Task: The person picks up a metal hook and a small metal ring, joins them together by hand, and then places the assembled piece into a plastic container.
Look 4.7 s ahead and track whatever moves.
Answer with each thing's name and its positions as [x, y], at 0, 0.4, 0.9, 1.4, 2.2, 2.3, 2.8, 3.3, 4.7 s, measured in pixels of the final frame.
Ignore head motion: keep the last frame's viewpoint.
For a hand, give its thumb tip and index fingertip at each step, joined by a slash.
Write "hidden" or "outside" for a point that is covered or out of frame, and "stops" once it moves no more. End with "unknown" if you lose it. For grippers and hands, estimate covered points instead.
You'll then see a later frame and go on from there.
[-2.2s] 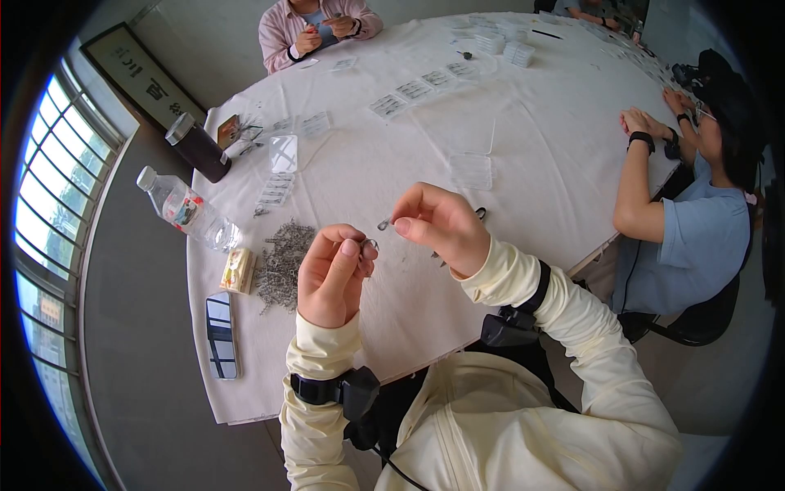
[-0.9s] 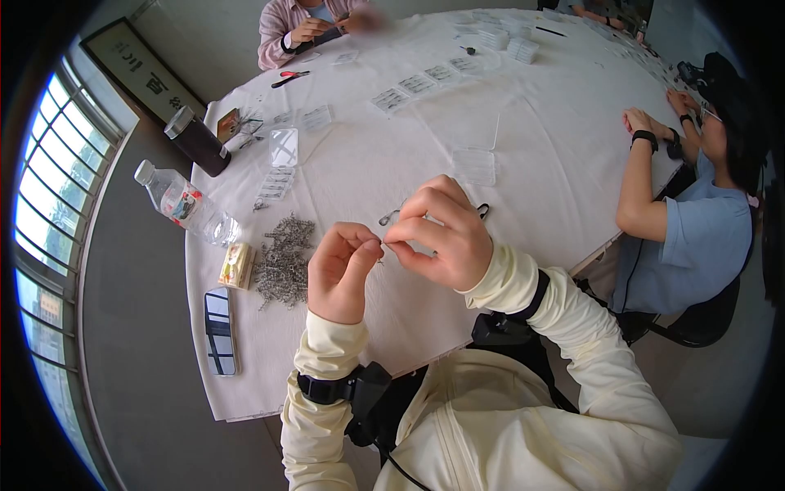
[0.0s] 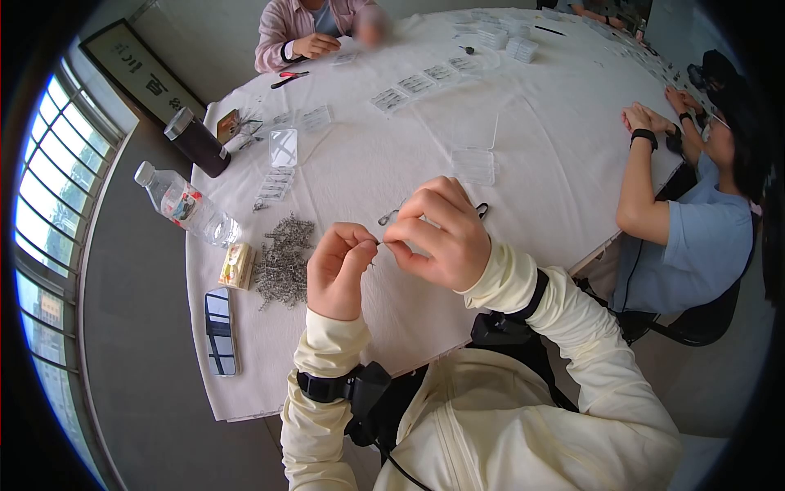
metal hook: [377, 245] [381, 243] [381, 244] [381, 248] [382, 248] [382, 246] [384, 248] [383, 243] [365, 230]
left hand: [365, 246]/[368, 243] [366, 244]/[375, 238] [375, 250]/[374, 240] [374, 248]/[373, 240] [375, 251]/[374, 243] [374, 248]/[372, 242] [377, 247]/[376, 242] [372, 249]/[372, 244] [359, 236]/[356, 224]

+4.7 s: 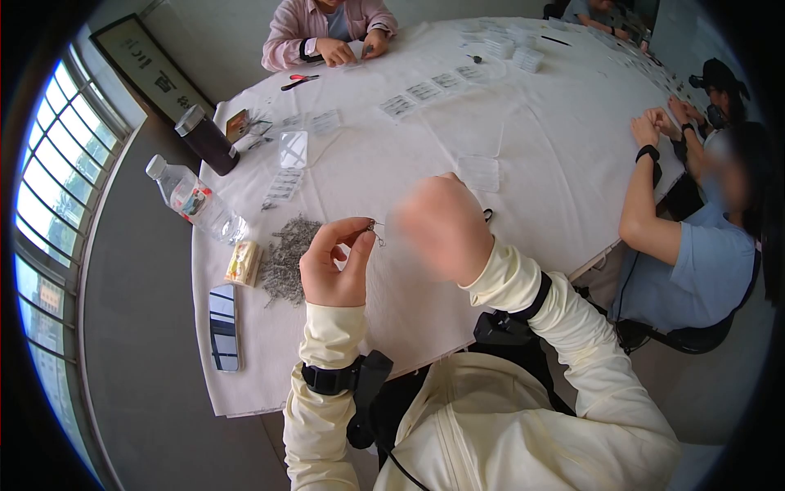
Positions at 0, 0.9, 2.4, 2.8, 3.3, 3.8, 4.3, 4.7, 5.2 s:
metal hook: [374, 231] [387, 226] [279, 262] hidden hidden hidden [373, 228] [378, 245] [372, 224]
left hand: [368, 236]/[365, 225] [385, 238]/[380, 222] [287, 249]/[296, 242] [317, 275]/[326, 263] [306, 227]/[307, 225] [318, 237]/[315, 230] [362, 231]/[361, 225] [365, 254]/[368, 245] [365, 238]/[367, 232]
right hand: [412, 227]/[412, 222] [402, 223]/[401, 215] [454, 222]/[453, 218] [414, 207]/[415, 204] [411, 209]/[415, 206] [398, 251]/[389, 245] [395, 211]/[389, 206] [416, 204]/[410, 200] [401, 213]/[408, 209]

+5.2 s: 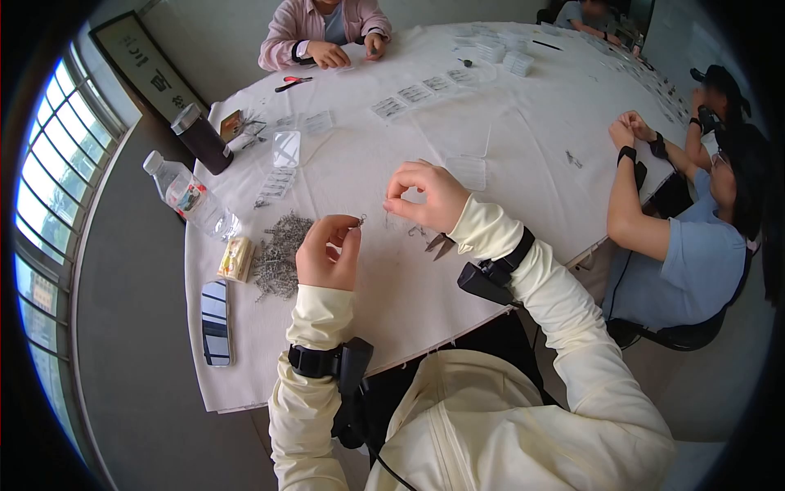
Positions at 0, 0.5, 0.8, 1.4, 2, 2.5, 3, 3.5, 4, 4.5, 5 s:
metal hook: [362, 220] [362, 221] [365, 223] [362, 222] [365, 226] [362, 222] [360, 221] [368, 230] [368, 235] [370, 231] [369, 225]
small metal ring with swivel: [386, 215] [384, 225] [372, 223] [372, 217] [371, 225] [371, 223] [371, 221] [370, 231] stops
left hand: [355, 233]/[356, 227] [359, 229]/[359, 223] [362, 232]/[363, 225] [369, 234]/[357, 227] [370, 238]/[360, 229] [367, 234]/[355, 227] [366, 234]/[355, 227] [371, 239]/[361, 230] [371, 245]/[365, 228] [373, 240]/[369, 230] [370, 232]/[369, 228]
right hand: [390, 210]/[396, 206] [395, 219]/[396, 224] [380, 222]/[380, 222] [378, 217]/[383, 203] [378, 223]/[377, 207] [379, 219]/[380, 204] [381, 219]/[379, 203] [377, 231]/[366, 218] [379, 217]/[379, 218] stops

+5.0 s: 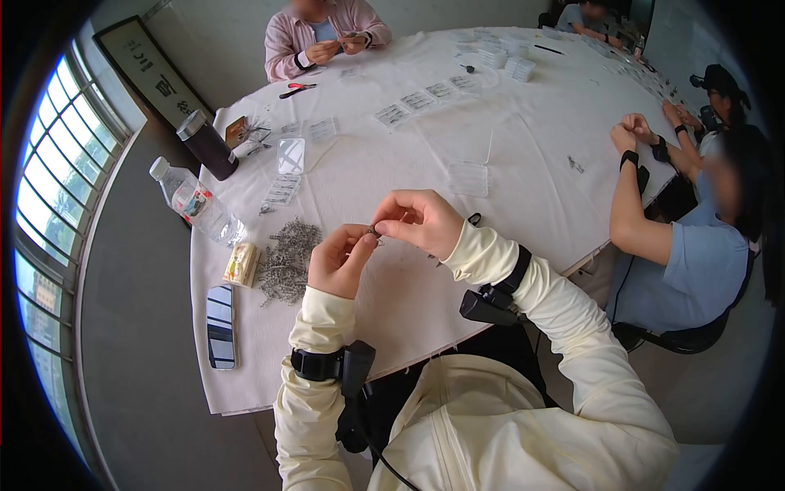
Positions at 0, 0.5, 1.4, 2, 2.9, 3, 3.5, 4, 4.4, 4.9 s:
metal hook: [373, 232] [373, 237] [373, 236] [375, 239] [377, 241] [374, 242] [381, 244] [385, 242] [388, 243] [393, 249]
small metal ring with swivel: [378, 242] [375, 249] [379, 248] [379, 250] [383, 252] [379, 253] [387, 254] [391, 253] [395, 254] [398, 258]
clear plastic container: [469, 179] [469, 179] [469, 179] [469, 179] [469, 179] [469, 179] [535, 142] [558, 137] stops
left hand: [374, 239]/[372, 235] [370, 236]/[371, 237] [368, 237]/[368, 236] [366, 236]/[368, 235] [369, 239]/[371, 238] [366, 239]/[368, 240] [370, 239]/[371, 242] [377, 239]/[380, 239] [384, 243]/[386, 244] [385, 245]/[387, 245]
right hand: [380, 225]/[378, 226] [380, 228]/[376, 228] [382, 234]/[378, 229] [387, 231]/[385, 227] [387, 230]/[385, 224] [415, 194]/[412, 183] [542, 148]/[537, 137] [413, 224]/[407, 218] [397, 236]/[390, 227] [399, 235]/[401, 229]

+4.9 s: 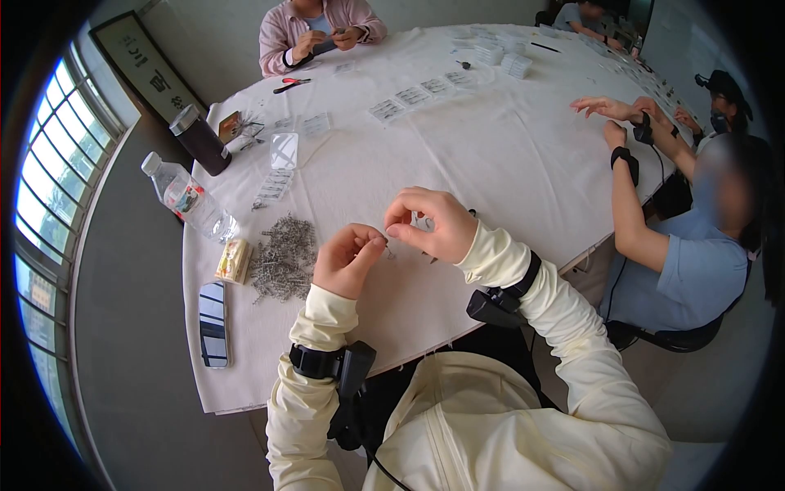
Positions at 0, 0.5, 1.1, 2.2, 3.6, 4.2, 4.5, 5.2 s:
metal hook: [386, 245] [383, 243] [385, 237] [373, 231] [368, 233] stops
small metal ring with swivel: [391, 254] [388, 252] [392, 248] hidden [373, 237] stops
left hand: [379, 241]/[381, 241] [375, 239]/[377, 239] [376, 237]/[378, 236] [363, 226]/[368, 227] [350, 225]/[360, 227] stops
right hand: [393, 231]/[394, 225] [395, 231]/[390, 224] [390, 232]/[390, 229] [393, 232]/[389, 230] [391, 241]/[400, 241] [386, 239]/[383, 227] stops

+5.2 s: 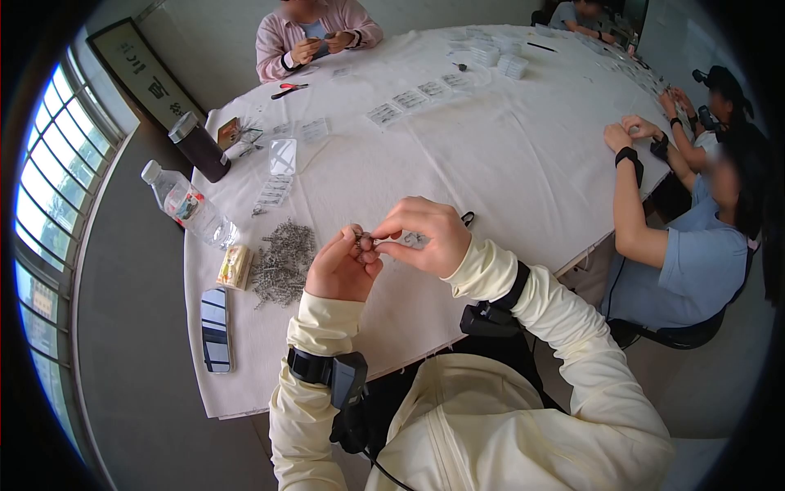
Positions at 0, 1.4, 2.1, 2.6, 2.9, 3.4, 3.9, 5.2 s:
metal hook: [365, 239] [374, 230] [377, 231] [379, 234] [381, 236] [374, 245] [370, 245] [365, 233]
left hand: [345, 230]/[358, 232] [368, 234]/[368, 234] [370, 236]/[369, 233] [371, 238]/[370, 236] [371, 240]/[371, 236] [373, 246]/[373, 242] [356, 241]/[362, 237] [353, 233]/[355, 232]
right hand: [383, 246]/[382, 235] [387, 231]/[390, 230] [388, 234]/[390, 228] [389, 238]/[392, 231] [390, 240]/[393, 232] [383, 248]/[407, 243] [385, 231]/[399, 242] [385, 235]/[382, 234]

